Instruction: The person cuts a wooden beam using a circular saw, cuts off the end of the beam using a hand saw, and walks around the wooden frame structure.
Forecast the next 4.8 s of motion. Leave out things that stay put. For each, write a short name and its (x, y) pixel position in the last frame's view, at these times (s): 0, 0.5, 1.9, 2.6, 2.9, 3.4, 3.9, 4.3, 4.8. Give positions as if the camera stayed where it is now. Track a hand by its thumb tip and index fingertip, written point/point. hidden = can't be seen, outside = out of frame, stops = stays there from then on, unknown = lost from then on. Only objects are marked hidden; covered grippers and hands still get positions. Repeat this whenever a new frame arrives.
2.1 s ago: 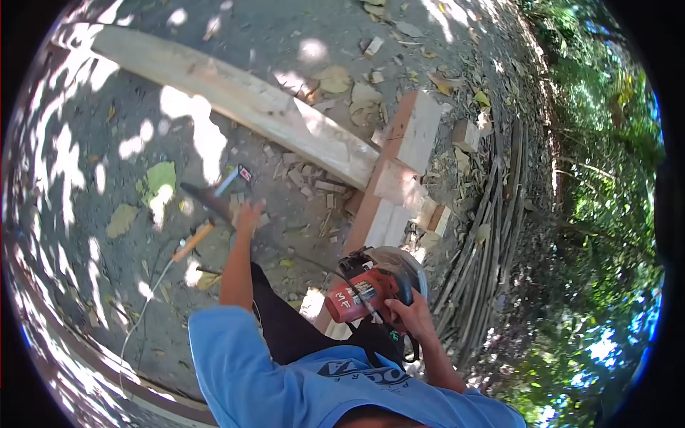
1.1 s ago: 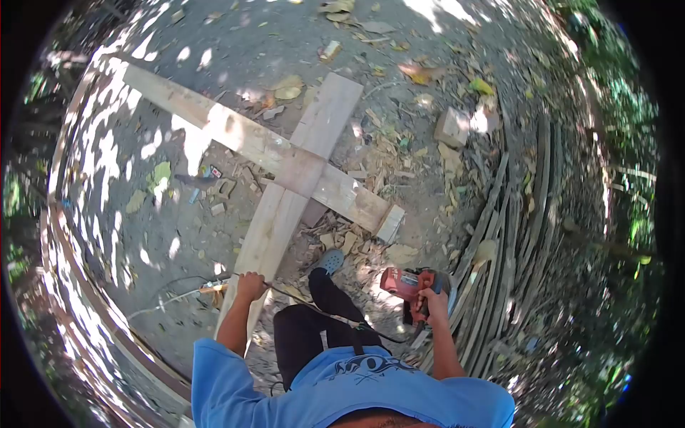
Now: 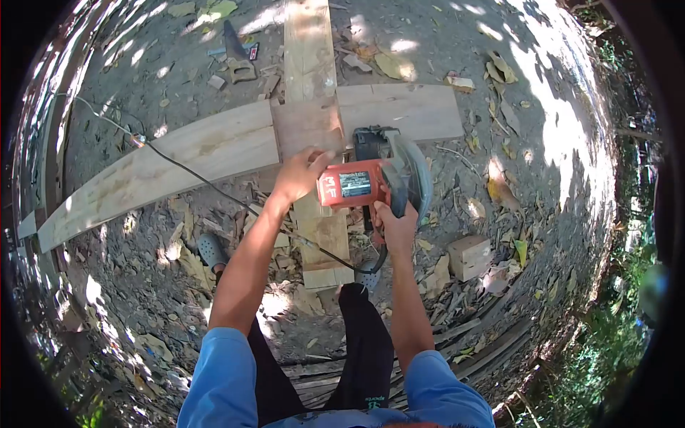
red circular saw: (375, 182) (360, 181) (355, 181) (355, 178) (355, 174) (354, 167) (354, 161) (354, 156) (352, 149)
left hand: (334, 158)/(324, 155) (333, 178)/(331, 174) (331, 176)/(327, 173) (330, 172)/(328, 170) (330, 169)/(327, 168) (328, 163)/(326, 161) (327, 156)/(324, 156) (327, 152)/(324, 152) (326, 145)/(323, 147)
right hand: (380, 205)/(382, 198) (372, 203)/(375, 196) (369, 197)/(372, 196) (367, 192)/(373, 192) (369, 189)/(372, 189) (367, 183)/(371, 184) (368, 178)/(370, 179) (368, 173)/(371, 174) (365, 165)/(368, 168)

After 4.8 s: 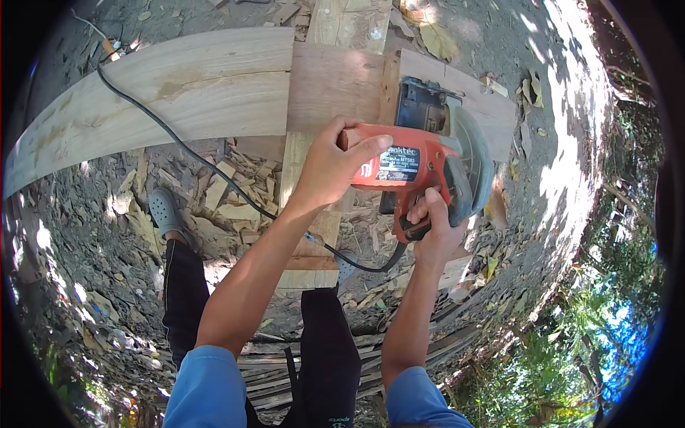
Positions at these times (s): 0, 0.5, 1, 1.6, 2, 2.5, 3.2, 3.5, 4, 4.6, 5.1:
red circular saw: (421, 159) (422, 153) (425, 144) (427, 130) (428, 124) (429, 117) (432, 102) (432, 97) (430, 92) (409, 93) (397, 236)
long notched wooden beam: (182, 89) (182, 89) (182, 89) (182, 89) (182, 89) (182, 89) (182, 89) (182, 89) (182, 89) (182, 89) (167, 98)
left hand: (387, 141)/(368, 134) (388, 131)/(369, 124) (390, 119)/(372, 114) (391, 100)/(375, 98) (394, 91)/(375, 89) (395, 82)/(375, 83) (397, 61)/(378, 67) (398, 52)/(382, 60) (381, 51)/(362, 53) (285, 53)/(262, 24) (278, 52)/(259, 19)
right hand: (432, 191)/(432, 195) (436, 184)/(435, 187) (440, 173)/(438, 178) (445, 154)/(443, 161) (446, 146)/(445, 152) (447, 139)/(447, 140) (452, 118)/(449, 123) (451, 111)/(450, 111) (455, 103)/(448, 105) (435, 125)/(435, 119) (432, 272)/(430, 256)

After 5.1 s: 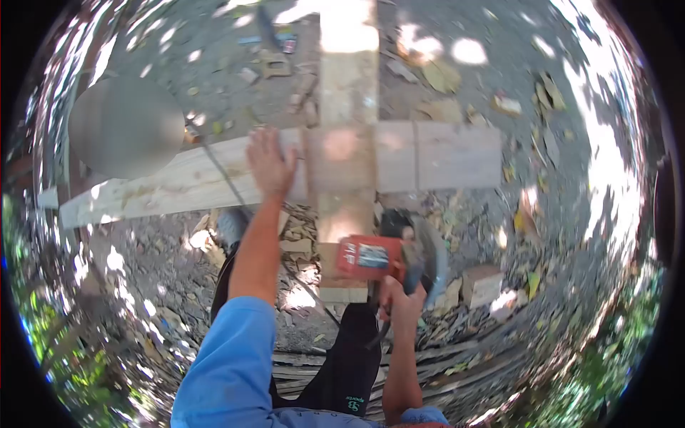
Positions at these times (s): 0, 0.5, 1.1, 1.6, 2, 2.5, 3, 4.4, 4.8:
red circular saw: (391, 259) (182, 118) (213, 90) (215, 104) stops
hand saw with wooden handle: (270, 45) (270, 45) (270, 45) (270, 45) (270, 45) (246, 64) outside (432, 243) (426, 229)
long notched wooden beam: (230, 174) (158, 185) (145, 184) (153, 180) (157, 179) (162, 186) (215, 180) (229, 163) (229, 163)
short wooden beam end block: (458, 155) (413, 109) (237, 55) (244, 54) (247, 55) (260, 45) (428, 98) (459, 161) (459, 161)
left hand: (291, 149)/(273, 131) (211, 179)/(214, 190) (135, 146)/(136, 150) (139, 142)/(139, 146) (140, 142)/(141, 149) (138, 143)/(138, 147) (154, 135)/(148, 128) (318, 212)/(301, 204) (442, 285)/(423, 264)
right hand: (390, 281)/(395, 271) (209, 91)/(223, 110) (203, 114)/(208, 111) (198, 130)/(200, 125) (267, 75)/(269, 64) (232, 84)/(239, 74) outside/(325, 2) (429, 285)/(441, 262) (423, 275)/(431, 256)

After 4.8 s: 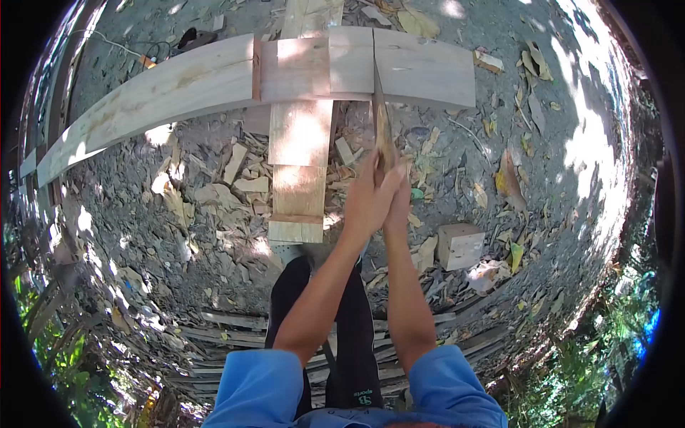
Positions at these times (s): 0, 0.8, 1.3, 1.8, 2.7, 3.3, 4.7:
hand saw with wooden handle: (382, 123) (378, 100) (380, 127) (379, 163) (385, 179) (417, 196) (479, 323)
left hand: (401, 175)/(377, 156) (396, 148)/(372, 115) (393, 184)/(373, 150) (389, 221)/(369, 188) (385, 228)/(370, 199) (408, 267)/(389, 238) (268, 344)/(268, 330)
right hand: (380, 176)/(389, 156) (370, 143)/(381, 127) (371, 168)/(376, 159) (374, 181)/(380, 163) (367, 198)/(378, 179) (396, 259)/(398, 245) (452, 325)/(454, 325)

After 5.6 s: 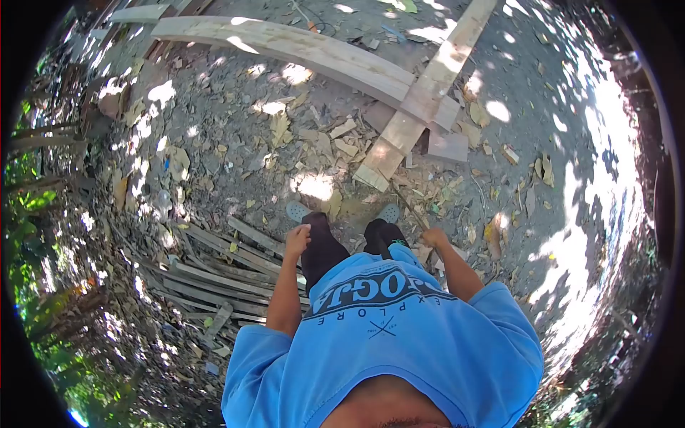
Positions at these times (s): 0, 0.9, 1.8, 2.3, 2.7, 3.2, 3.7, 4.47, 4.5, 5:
hand saw with wooden handle: (412, 211) (334, 189) (274, 56) (236, 67) (237, 62) (238, 57) hidden hidden hidden hidden
left hand: (308, 225)/(310, 228) (216, 192)/(220, 196) (202, 80)/(202, 84) (224, 11)/(222, 13) (250, 9)/(252, 13) (233, 21)/(241, 19) unknown
right hand: (421, 241)/(423, 240) (340, 214)/(343, 219) (271, 44)/(273, 55) (221, 66)/(221, 77) (201, 92)/(194, 98) (231, 58)/(229, 67) (232, 47)/(231, 56) (229, 47)/(227, 55) stops

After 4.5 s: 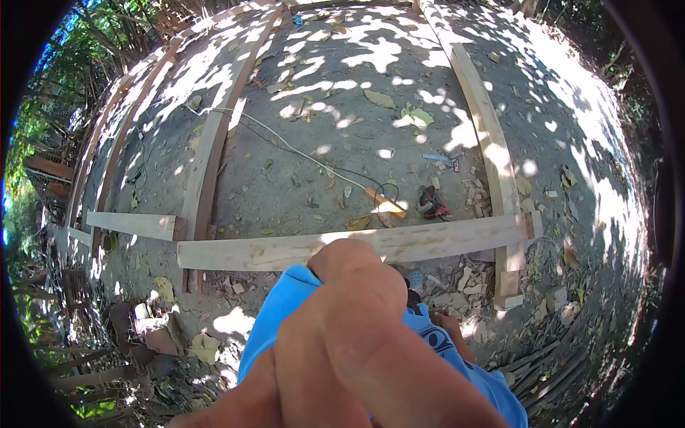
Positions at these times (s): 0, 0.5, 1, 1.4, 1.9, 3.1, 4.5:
right hand: (437, 313)/(439, 322) (435, 316)/(435, 325) (435, 314)/(435, 318) (433, 315)/(435, 325) (431, 310)/(432, 316) (391, 281)/(401, 284) (463, 302)/(470, 306)

